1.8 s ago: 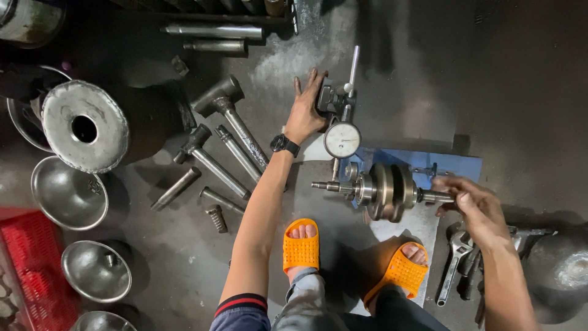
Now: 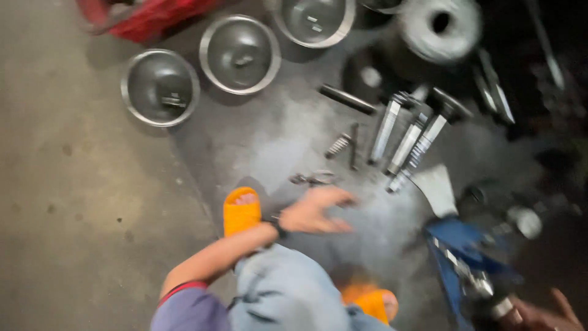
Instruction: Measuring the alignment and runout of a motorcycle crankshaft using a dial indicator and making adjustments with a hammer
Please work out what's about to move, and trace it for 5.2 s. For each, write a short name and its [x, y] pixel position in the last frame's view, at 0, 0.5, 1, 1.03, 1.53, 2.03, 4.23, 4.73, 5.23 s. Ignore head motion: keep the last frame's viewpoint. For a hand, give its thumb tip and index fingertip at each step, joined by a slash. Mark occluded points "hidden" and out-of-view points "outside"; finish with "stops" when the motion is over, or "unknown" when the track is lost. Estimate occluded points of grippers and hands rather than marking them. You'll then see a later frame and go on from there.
steel motorcycle crankshaft with connecting rod: [487, 302] [301, 183] [266, 132] [273, 129] [392, 51] [455, 3] [431, 6] stops
dial indicator on magnetic stand: [525, 221] [525, 221] [525, 221] [525, 221] [525, 221] hidden [544, 188] [546, 186] [555, 184]
left hand: [348, 226]/[358, 200] [178, 113]/[236, 114] [211, 72]/[253, 79] [220, 62]/[262, 72] [344, 54]/[335, 35] outside [528, 170]/[549, 166] [503, 174]/[510, 170] [448, 196]/[473, 186]
right hand: [558, 273]/[515, 277] [309, 109]/[322, 110] [240, 79]/[241, 78] [254, 70]/[257, 70] outside outside unknown

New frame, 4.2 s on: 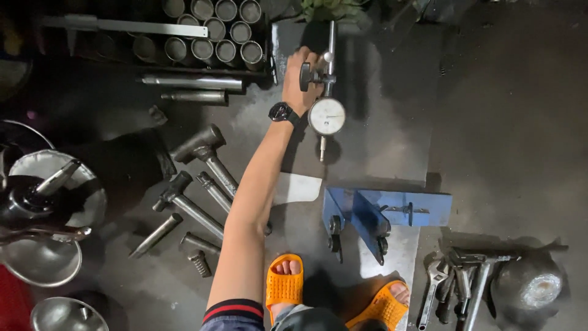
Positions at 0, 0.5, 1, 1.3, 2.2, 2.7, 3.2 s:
blue truing stand with rollers: [381, 213] [381, 213] [381, 213] [381, 213] [381, 213] [382, 224] [346, 164]
white plastic sheet: [298, 188] [298, 188] [298, 188] [301, 195] [351, 220] [346, 235] [303, 169]
left hand: [315, 84]/[316, 65] [306, 115]/[304, 106] [297, 196]/[298, 167] [288, 220]/[294, 181] [339, 256]/[315, 217] [334, 242]/[329, 218] [291, 181]/[292, 173]

